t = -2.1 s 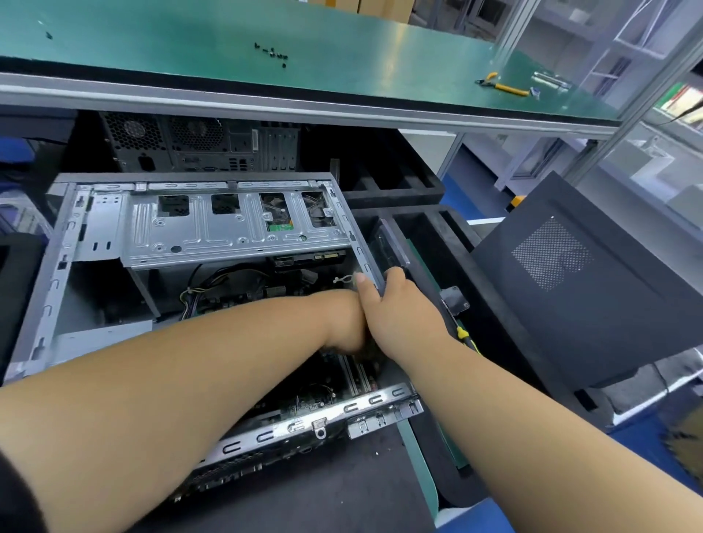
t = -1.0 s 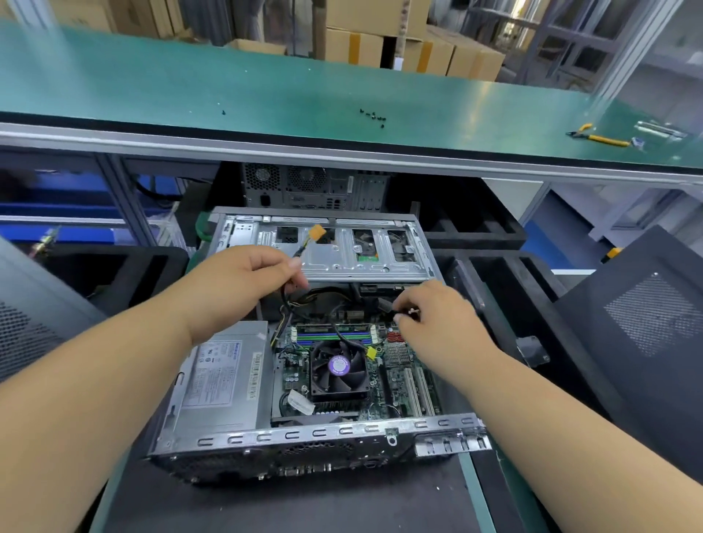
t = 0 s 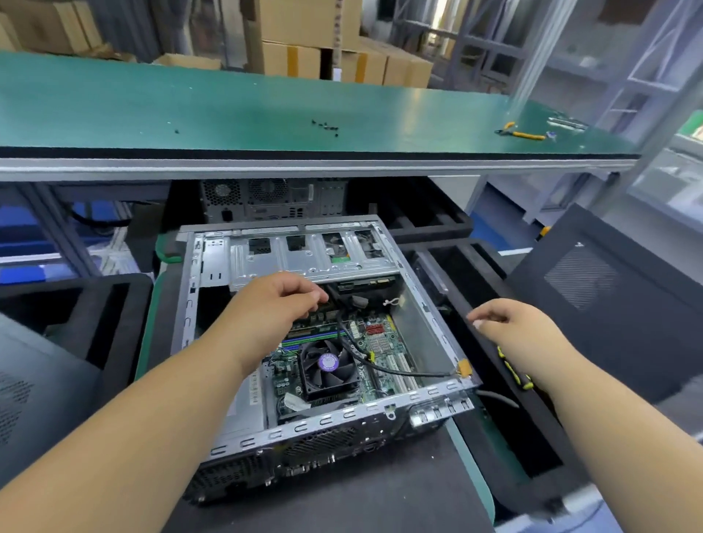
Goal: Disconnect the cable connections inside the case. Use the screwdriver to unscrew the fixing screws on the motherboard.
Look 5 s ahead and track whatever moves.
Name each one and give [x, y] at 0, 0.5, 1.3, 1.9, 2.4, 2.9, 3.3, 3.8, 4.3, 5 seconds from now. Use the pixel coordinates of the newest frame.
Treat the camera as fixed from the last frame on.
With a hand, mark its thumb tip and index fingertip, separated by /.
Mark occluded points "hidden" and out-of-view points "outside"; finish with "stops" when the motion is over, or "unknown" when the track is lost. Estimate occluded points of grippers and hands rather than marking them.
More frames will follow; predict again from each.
yellow and black screwdriver: [513, 370] [529, 368] [501, 311] [455, 269] [411, 286] [379, 298] stops
black cable with orange connector: [406, 374] [406, 374] [406, 374] [406, 374] [406, 374] [399, 379] [375, 393] [318, 408] [318, 413] [316, 416]
black cable with yellow connector: [369, 355] [369, 355] [369, 355] [369, 355] [369, 355] [367, 356] [367, 347] [302, 358] [327, 359] [323, 357]
left hand: [316, 292]/[328, 294] [417, 310]/[430, 314] [386, 315]/[398, 309] [346, 291]/[357, 290] [351, 315]/[357, 308] [338, 318]/[352, 322] [334, 321]/[333, 330] [298, 329]/[301, 323] [343, 325]/[350, 317] [336, 326]/[357, 318]
right hand: [480, 319]/[470, 320] [511, 348]/[513, 348] [493, 312]/[496, 316] [437, 268]/[445, 270] [392, 286]/[406, 286] [362, 304]/[373, 296] stops

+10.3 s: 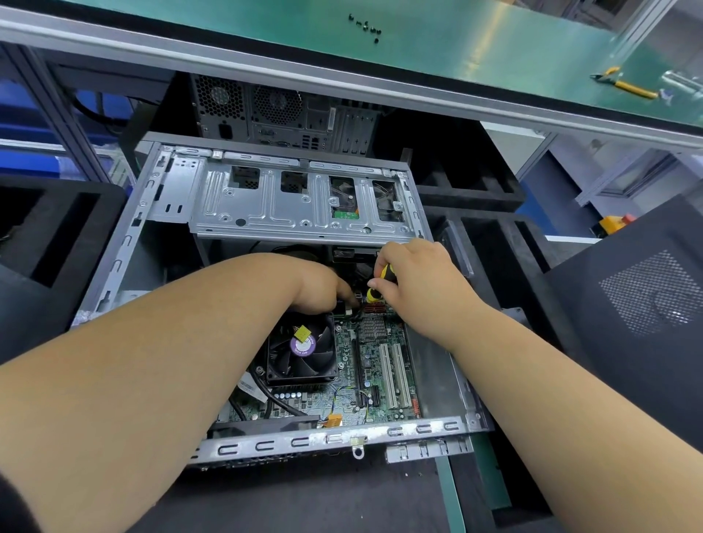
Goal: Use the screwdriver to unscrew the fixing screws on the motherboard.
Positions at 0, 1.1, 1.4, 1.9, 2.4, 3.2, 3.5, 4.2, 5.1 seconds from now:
left hand: [326, 295]/[361, 300] [312, 291]/[346, 283] [313, 290]/[346, 283] [312, 290]/[346, 284] [311, 289]/[347, 283] [313, 291]/[346, 283] [313, 291]/[346, 284] [315, 292]/[345, 284] [325, 293]/[348, 284]

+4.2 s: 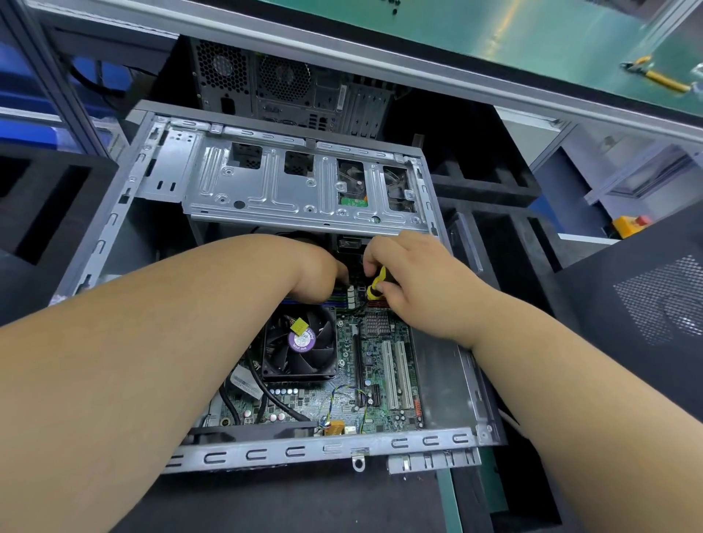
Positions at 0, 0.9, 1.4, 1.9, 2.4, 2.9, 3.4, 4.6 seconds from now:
yellow and black screwdriver: [377, 284] [373, 282] [376, 281] [378, 272] [379, 270] [382, 270] [381, 272] [377, 283]
left hand: [317, 283]/[349, 276] [327, 284]/[352, 276] [337, 288]/[355, 279] [354, 300]/[350, 291] [363, 306]/[361, 297] [365, 313]/[360, 280] [366, 327]/[357, 288] [349, 323]/[357, 287]
right hand: [381, 281]/[372, 268] [364, 268]/[378, 261] [365, 266]/[375, 258] [363, 271]/[375, 255] [370, 280]/[375, 256] [370, 275]/[377, 259] [367, 272]/[378, 257] [357, 263]/[379, 264]

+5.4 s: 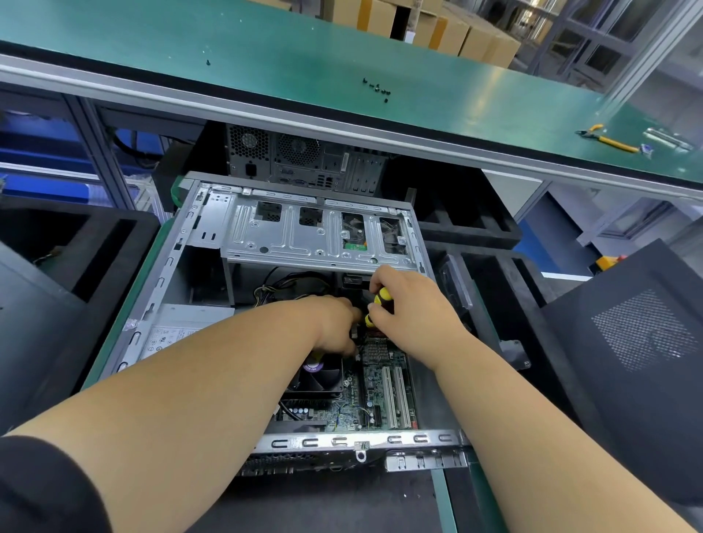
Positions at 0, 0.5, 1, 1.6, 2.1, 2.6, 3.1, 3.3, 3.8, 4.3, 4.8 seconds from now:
yellow and black screwdriver: [377, 307] [377, 307] [377, 308] [379, 309] [380, 307] [434, 299] [384, 313] [384, 313] [431, 295] [536, 303] [646, 351]
left hand: [357, 351]/[360, 317] [356, 350]/[364, 313] [356, 350]/[359, 314] [358, 352]/[361, 317] [361, 358]/[364, 315] [358, 353]/[369, 310] [354, 354]/[359, 310] [355, 353]/[359, 310] [363, 348]/[376, 310] [434, 324]/[436, 325] [566, 437]/[568, 439]
right hand: [373, 303]/[375, 293] [373, 303]/[376, 290] [367, 306]/[375, 292] [372, 309]/[375, 293] [374, 296]/[384, 293] [432, 284]/[441, 290] [371, 303]/[382, 300] [373, 303]/[383, 301] [428, 280]/[435, 289] [556, 279]/[560, 296] [677, 335]/[674, 349]

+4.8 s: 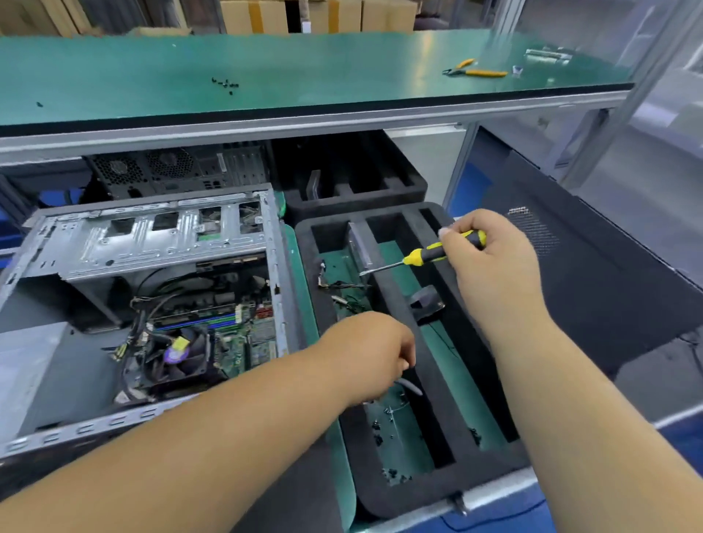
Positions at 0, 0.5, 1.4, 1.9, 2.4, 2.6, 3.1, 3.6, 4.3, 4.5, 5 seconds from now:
yellow and black screwdriver: [431, 253] [373, 248] [247, 282] [257, 288] [257, 289] [257, 288] [257, 287] [259, 288] [257, 295] [255, 296] [249, 294]
left hand: [404, 355]/[412, 357] [341, 293]/[352, 291] [234, 315]/[256, 293] [241, 324]/[260, 309] [241, 323]/[265, 303] [240, 323]/[266, 303] [243, 325]/[270, 304] stops
right hand: [450, 230]/[451, 244] [384, 227]/[391, 240] [236, 278]/[244, 275] [250, 284]/[256, 278] [250, 282]/[255, 278] [249, 282]/[255, 277] [249, 282]/[255, 277] [250, 283]/[257, 277] [244, 280]/[259, 271] [258, 278]/[251, 273] [237, 285]/[250, 278]

